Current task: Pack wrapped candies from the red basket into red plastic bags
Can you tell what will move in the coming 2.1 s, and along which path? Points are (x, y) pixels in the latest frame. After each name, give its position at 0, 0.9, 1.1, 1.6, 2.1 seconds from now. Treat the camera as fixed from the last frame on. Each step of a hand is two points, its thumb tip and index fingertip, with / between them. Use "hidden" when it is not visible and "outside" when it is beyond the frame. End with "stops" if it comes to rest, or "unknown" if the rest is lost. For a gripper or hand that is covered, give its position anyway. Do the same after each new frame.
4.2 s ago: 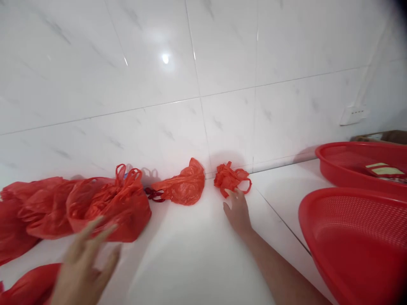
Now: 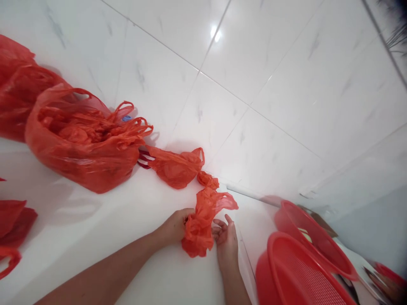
red plastic bag: (202, 224) (195, 254) (194, 255) (200, 223) (196, 228)
left hand: (198, 228)/(196, 228) (202, 243)/(200, 220) (203, 237)/(201, 224) (167, 202)/(163, 191) (168, 202)/(163, 207)
right hand: (232, 222)/(226, 215) (204, 252)/(210, 254) (202, 257)/(203, 256) (234, 234)/(234, 228) (204, 240)/(200, 247)

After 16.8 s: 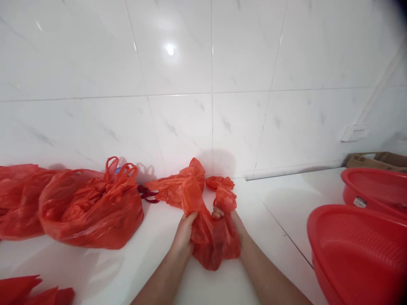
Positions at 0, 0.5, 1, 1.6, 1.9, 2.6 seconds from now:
red plastic bag: (213, 237) (205, 240) (210, 243) stops
left hand: (197, 211)/(198, 211) (189, 212)/(190, 213) unknown

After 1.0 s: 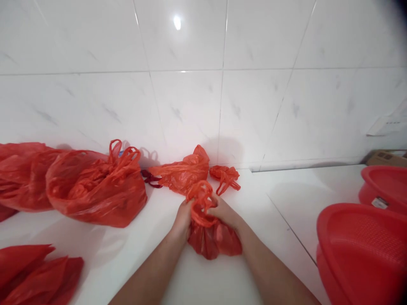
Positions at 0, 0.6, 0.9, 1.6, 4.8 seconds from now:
red plastic bag: (210, 230) (212, 233) (211, 232) (212, 231) outside
right hand: (206, 210)/(200, 192) (209, 198)/(211, 204) (219, 193)/(210, 198) (216, 204)/(210, 198) (216, 201)/(215, 195)

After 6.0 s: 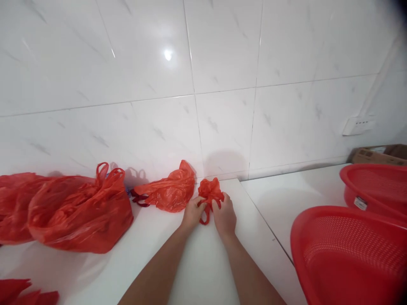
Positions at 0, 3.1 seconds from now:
red plastic bag: (210, 194) (178, 281)
left hand: (206, 203)/(209, 204) (160, 293)/(169, 299)
right hand: (218, 201)/(224, 193) (218, 237)/(215, 239)

